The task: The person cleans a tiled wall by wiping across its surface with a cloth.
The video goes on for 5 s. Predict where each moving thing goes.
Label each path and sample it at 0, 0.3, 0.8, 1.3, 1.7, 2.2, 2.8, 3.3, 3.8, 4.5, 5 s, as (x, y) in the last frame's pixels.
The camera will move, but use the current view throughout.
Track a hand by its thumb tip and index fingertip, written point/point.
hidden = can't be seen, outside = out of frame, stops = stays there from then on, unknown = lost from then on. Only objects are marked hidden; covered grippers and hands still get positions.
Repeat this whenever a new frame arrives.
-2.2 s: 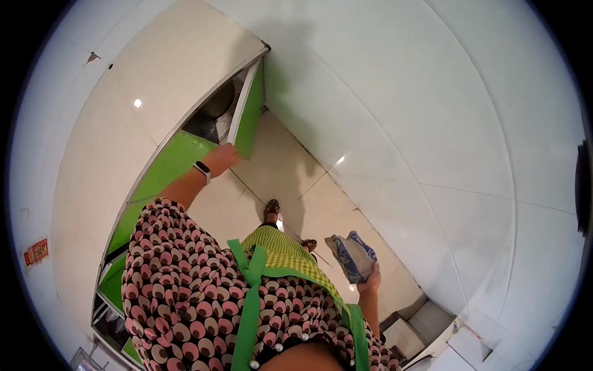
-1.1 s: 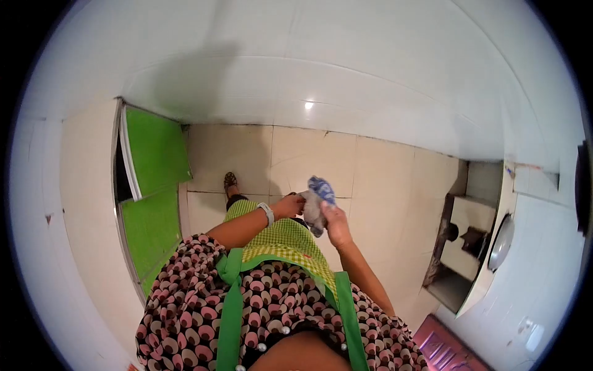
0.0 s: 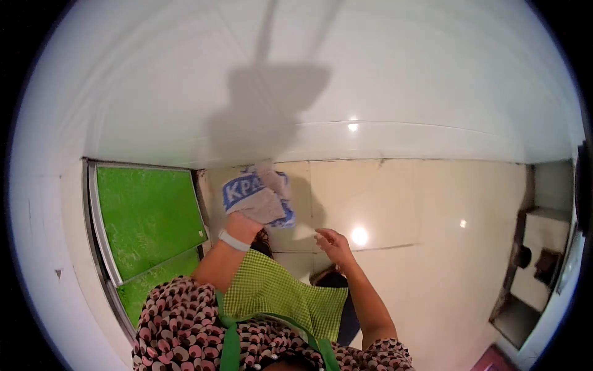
blue and grey cloth: (258, 197) (244, 200) (172, 150) (126, 85) (290, 52) (174, 41) (167, 126) (139, 79) (162, 152) (311, 164) (169, 104)
left hand: (243, 179)/(260, 172) (229, 181)/(244, 175) (161, 134)/(175, 123) (158, 69)/(156, 71) (332, 86)/(330, 56) (155, 38)/(149, 27) (168, 108)/(163, 105) (178, 117)/(173, 115) (213, 140)/(206, 140) (306, 160)/(316, 136) (255, 137)/(259, 117)
right hand: (318, 235)/(316, 230) (292, 276)/(294, 269) (358, 298)/(352, 296) (341, 292)/(338, 290) (305, 295)/(304, 292) (332, 290)/(328, 289) (319, 283)/(319, 276) (302, 224)/(305, 196) (281, 262)/(285, 246) (276, 284)/(280, 275) (309, 288)/(308, 282)

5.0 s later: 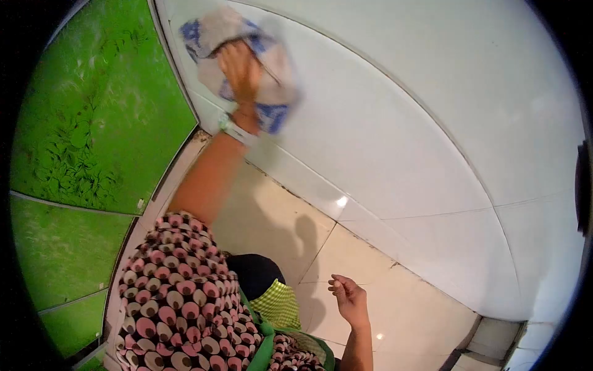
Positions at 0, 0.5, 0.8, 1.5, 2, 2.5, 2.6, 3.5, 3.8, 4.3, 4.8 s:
blue and grey cloth: (246, 65) (325, 145) (263, 135) (194, 116) (270, 174) (232, 130) (216, 100) (259, 161) (224, 112) (363, 189) (437, 221)
left hand: (326, 126)/(333, 109) (305, 128)/(312, 118) (286, 137)/(289, 129) (247, 127)/(246, 119) (279, 176)/(282, 170) (260, 139)/(253, 125) (250, 120)/(244, 103) (261, 154)/(257, 144) (245, 104)/(241, 104) (369, 174)/(376, 178) (338, 183)/(338, 184)
right hand: (337, 280)/(334, 275) (284, 224)/(285, 221) (322, 265)/(320, 260) (311, 286)/(311, 280) (287, 267)/(286, 262) (313, 282)/(312, 276) (312, 285)/(312, 279) (311, 274)/(310, 267) (323, 274)/(322, 268) (379, 208)/(379, 200) (458, 227)/(457, 225)

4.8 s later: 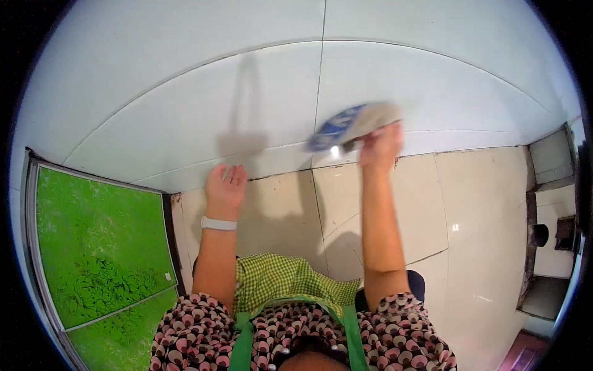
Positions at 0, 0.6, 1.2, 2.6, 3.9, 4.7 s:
blue and grey cloth: (357, 125) (290, 148) (492, 117) hidden (465, 16) (462, 121)
left hand: (231, 164)/(235, 163) (226, 152)/(233, 148) (231, 172)/(241, 163) (203, 169)/(193, 159) (258, 140)/(226, 119) (267, 143)/(235, 125)
right hand: (388, 115)/(386, 114) (271, 152)/(267, 138) (516, 87)/(527, 91) unknown

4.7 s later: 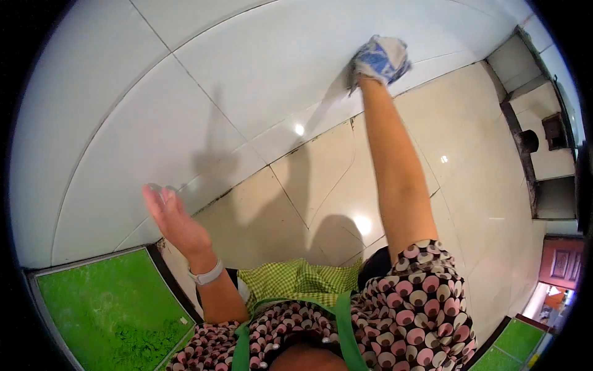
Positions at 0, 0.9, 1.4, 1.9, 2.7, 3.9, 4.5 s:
blue and grey cloth: (382, 61) (355, 78) (232, 161) (305, 129) (266, 176) (353, 78) (256, 138)
left hand: (169, 194)/(148, 187) (176, 181)/(157, 174) (186, 179)/(171, 167) (163, 195)/(163, 184) (240, 187)/(246, 175) (143, 181)/(159, 182) (101, 193)/(125, 189)
right hand: (379, 32)/(387, 35) (370, 72)/(376, 65) (254, 139)/(237, 143) (307, 100)/(296, 101) (266, 150)/(257, 155) (340, 76)/(347, 71) (269, 109)/(262, 110)

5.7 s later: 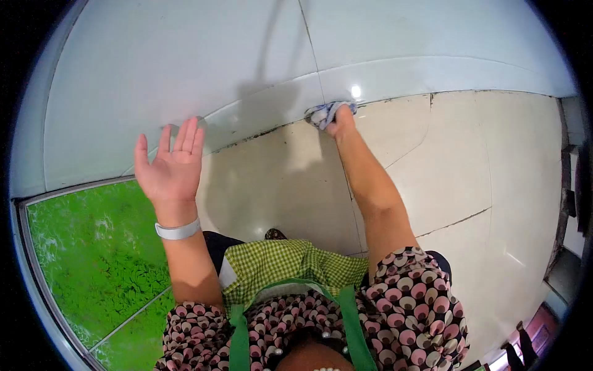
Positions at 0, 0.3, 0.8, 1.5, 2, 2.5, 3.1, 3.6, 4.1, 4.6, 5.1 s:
blue and grey cloth: (327, 114) (296, 116) (341, 111) (309, 72) (316, 91) (380, 109) (383, 119) (512, 114) (395, 84) (491, 60) (467, 13)
left hand: (144, 131)/(173, 119) (176, 113)/(204, 101) (161, 135)/(170, 138) (183, 135)/(152, 131) (276, 136)/(269, 127) (334, 126)/(331, 127) (333, 147)/(336, 140) (333, 144)/(332, 139) (326, 125)/(328, 122) (287, 136)/(282, 131) (279, 135)/(266, 132)
right hand: (331, 96)/(323, 89) (305, 101)/(293, 97) (343, 93)/(334, 91) (300, 72)/(305, 67) (318, 83)/(316, 78) (377, 103)/(388, 83) (359, 133)/(367, 124) (506, 104)/(522, 103) (370, 101)/(372, 78) (466, 58)/(482, 38) (435, 30)/outside

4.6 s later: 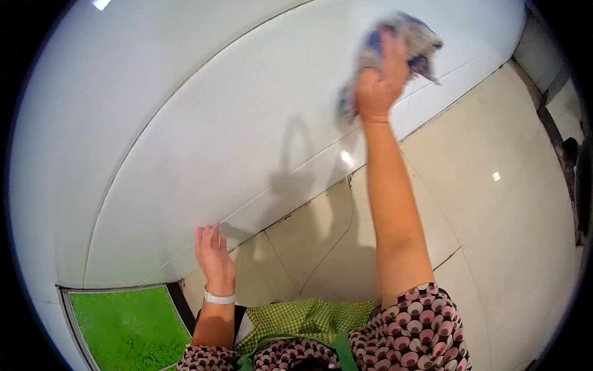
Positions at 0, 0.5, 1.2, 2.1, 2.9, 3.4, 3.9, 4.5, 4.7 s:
blue and grey cloth: (397, 56) (359, 9) outside outside (70, 175) hidden hidden hidden outside
left hand: (207, 228)/(203, 224) (198, 229)/(187, 229) (220, 240)/(210, 239) (205, 265)/(177, 263) (149, 254)/(123, 239) unknown
right hand: (371, 67)/(381, 36) (328, 44)/outside outside unknown

